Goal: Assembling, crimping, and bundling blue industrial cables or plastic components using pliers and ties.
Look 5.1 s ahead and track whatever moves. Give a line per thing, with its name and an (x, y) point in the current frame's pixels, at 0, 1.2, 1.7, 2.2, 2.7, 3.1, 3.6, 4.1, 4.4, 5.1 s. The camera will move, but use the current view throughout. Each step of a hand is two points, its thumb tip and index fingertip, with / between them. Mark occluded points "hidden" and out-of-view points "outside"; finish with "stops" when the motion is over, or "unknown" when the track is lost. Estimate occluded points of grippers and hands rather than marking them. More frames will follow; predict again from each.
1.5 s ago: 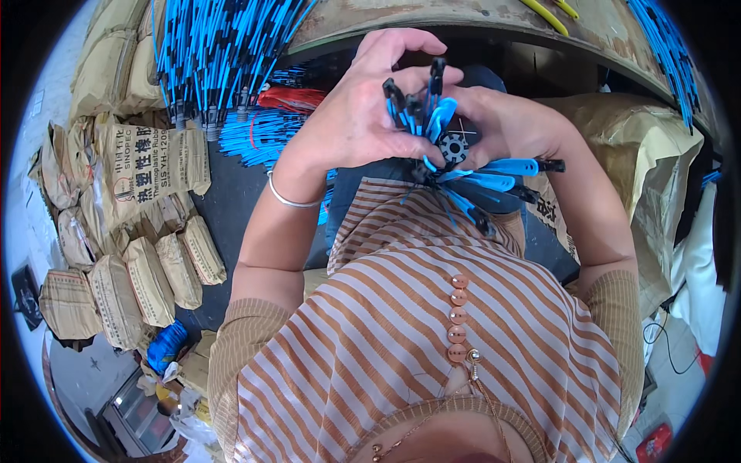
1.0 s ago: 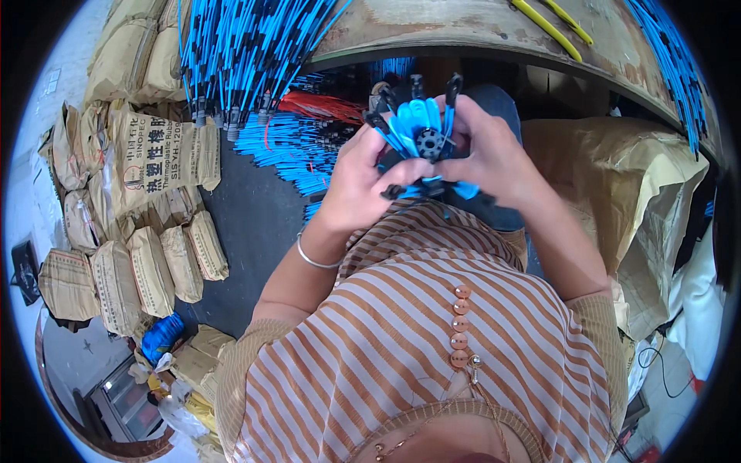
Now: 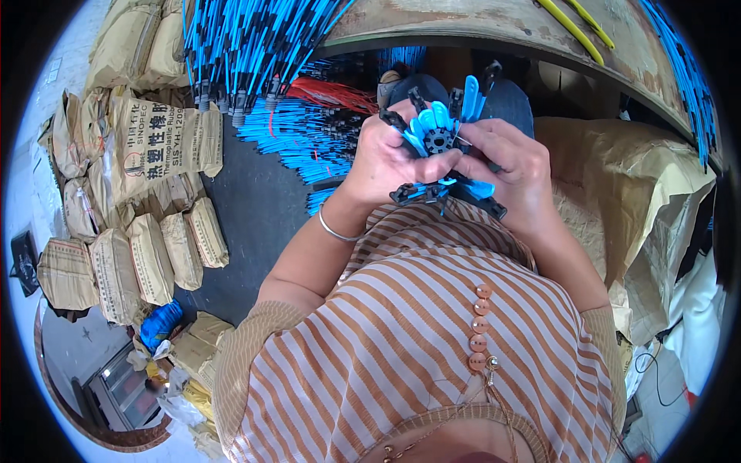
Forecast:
blue and black umbrella rib assembly: (439, 144) (453, 139) (461, 139) (475, 155) (445, 143) (446, 146) (453, 142) (435, 143) (445, 145) (447, 142)
yellow-handled pliers: (567, 17) (567, 17) (567, 17) (567, 17) outside (550, 169) (520, 164) (506, 164) (508, 200) (516, 178)
left hand: (449, 158)/(443, 132) (468, 147)/(466, 116) (473, 151)/(466, 118) (478, 172)/(486, 138) (463, 161)/(462, 136) (471, 171)/(469, 147) (475, 175)/(471, 143) (458, 188)/(468, 156) (460, 187)/(470, 157) (473, 179)/(473, 150)
right hand: (460, 161)/(460, 136) (485, 136)/(476, 127) (492, 148)/(486, 133) (503, 152)/(507, 155) outside (532, 181)/(536, 135) (547, 181)/(537, 146) (540, 224)/(516, 171) (543, 264)/(503, 226) (534, 210)/(511, 162)

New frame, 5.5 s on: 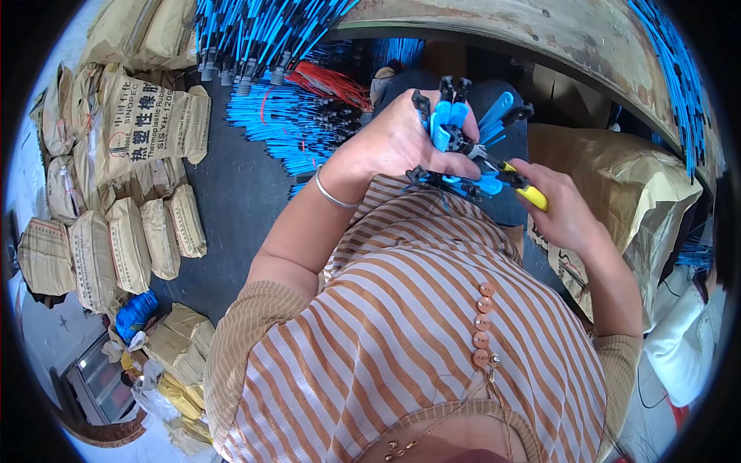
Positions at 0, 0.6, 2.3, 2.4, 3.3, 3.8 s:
blue and black umbrella rib assembly: (454, 139) (448, 116) hidden hidden hidden hidden
yellow-handled pliers: (512, 178) (516, 147) (577, 16) stops
red plastic tie string: hidden hidden hidden hidden (125, 305) (261, 117)
left hand: (473, 173)/(470, 145) (469, 148)/(469, 120) (181, 138)/(187, 132) (184, 137)/(191, 131) (136, 291)/(130, 281) (204, 170)/(220, 153)
right hand: (527, 199)/(510, 163) (555, 172)/(538, 136) (349, 71)/(344, 61) (345, 72)/(341, 61) (357, 236)/(345, 228) (402, 27)/(375, 28)

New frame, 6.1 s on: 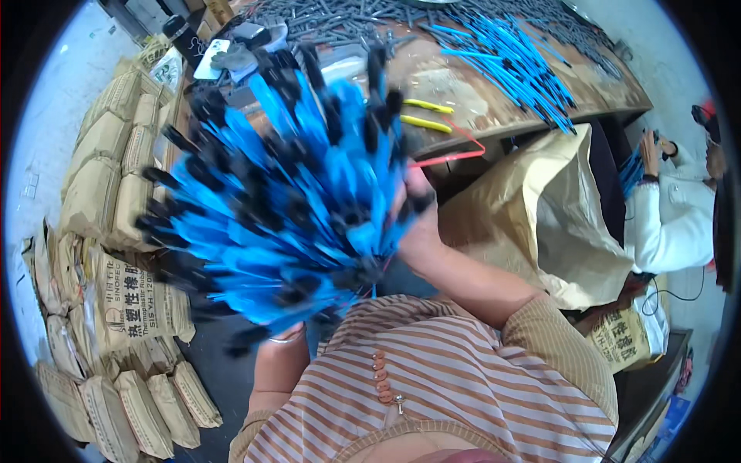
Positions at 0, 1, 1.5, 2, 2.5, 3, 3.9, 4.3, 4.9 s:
red plastic tie string: (452, 157) (329, 206) (340, 211) (331, 210) (346, 211) (258, 268) (362, 224) (384, 259) (373, 274)
large bundle of blue umbrella rib assemblies: (295, 203) (349, 310) (363, 313) (365, 314) (359, 304) (376, 265) (388, 247) (376, 251) (389, 259)
left hand: (298, 227)/(280, 215) (320, 214)/(330, 219) (325, 209)/(337, 209) (319, 212)/(328, 204) (290, 195)/(319, 207) (284, 245)/(303, 243) (369, 191)/(374, 203) (358, 228)/(371, 247) (344, 213)/(351, 233)
right hand: (380, 172)/(374, 174) (346, 218)/(354, 216) (365, 215)/(369, 219) (333, 216)/(331, 233) (468, 158)/(462, 171) (503, 272)/(503, 282) (382, 249)/(382, 243) (385, 227)/(380, 210) (399, 256)/(400, 272)

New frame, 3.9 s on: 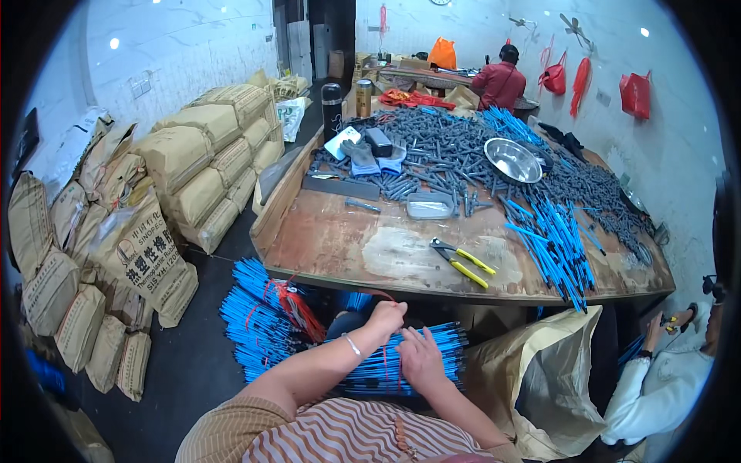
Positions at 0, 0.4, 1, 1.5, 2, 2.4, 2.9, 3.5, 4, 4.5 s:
red plastic tie string: (386, 330) (393, 359) (383, 361) (387, 351) (382, 356) (391, 363) (396, 346) (373, 330) (392, 354) (387, 375)
large bundle of blue umbrella rib assemblies: (394, 361) (385, 353) (387, 362) (381, 351) (379, 359) (387, 364) (385, 353) (371, 356) (367, 364) (365, 369)
left hand: (404, 308)/(402, 320) (387, 326)/(389, 344) (382, 312)/(380, 328) (385, 323)/(386, 339) (378, 310)/(378, 322) (389, 327)/(388, 340) (393, 357)/(380, 366) (391, 362)/(388, 366) (390, 361)/(381, 365) (388, 357)/(384, 361)
right hand: (397, 349)/(399, 345) (404, 338)/(407, 324) (412, 351)/(407, 363) (397, 326)/(397, 328) (424, 313)/(407, 320) (402, 293)/(400, 300) (446, 313)/(439, 310) (379, 348)/(377, 315) (405, 385)/(404, 387) (404, 363)/(399, 348)

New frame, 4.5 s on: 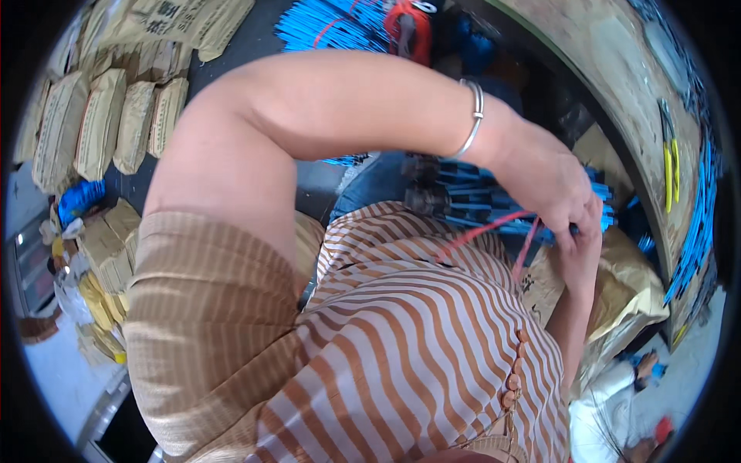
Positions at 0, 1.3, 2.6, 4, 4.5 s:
red plastic tie string: (530, 229) (557, 194) (558, 217) (554, 216) (557, 208)
large bundle of blue umbrella rib assemblies: (504, 197) (551, 196) (571, 201) (574, 210) (564, 203)
left hand: (557, 219)/(549, 221) (557, 122)/(529, 137) (552, 210)/(550, 212) (541, 212)/(549, 216) (572, 194)/(572, 196)
right hand: (552, 219)/(558, 193) (582, 247)/(572, 257) (574, 225)/(567, 230) (568, 215)/(576, 208) (553, 190)/(561, 184)

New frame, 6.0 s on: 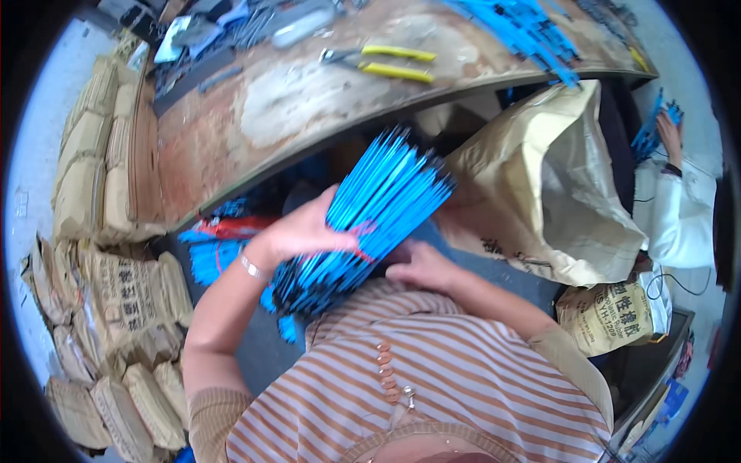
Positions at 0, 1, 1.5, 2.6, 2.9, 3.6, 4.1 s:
red plastic tie string: (361, 245) (153, 163) (220, 371) hidden hidden hidden hidden
large bundle of blue umbrella rib assemblies: (361, 226) (134, 112) (223, 369) hidden hidden hidden hidden
left hand: (358, 248)/(362, 198) (136, 162)/(133, 133) (212, 389)/(210, 377) (158, 286)/(148, 284) (262, 104)/(242, 71) (426, 127)/(417, 77) (369, 68)/(354, 30)
right hand: (388, 276)/(380, 251) (160, 138)/(175, 54) (334, 191)/(328, 186) (448, 141)/(411, 118) (545, 39)/(540, 29) outside outside

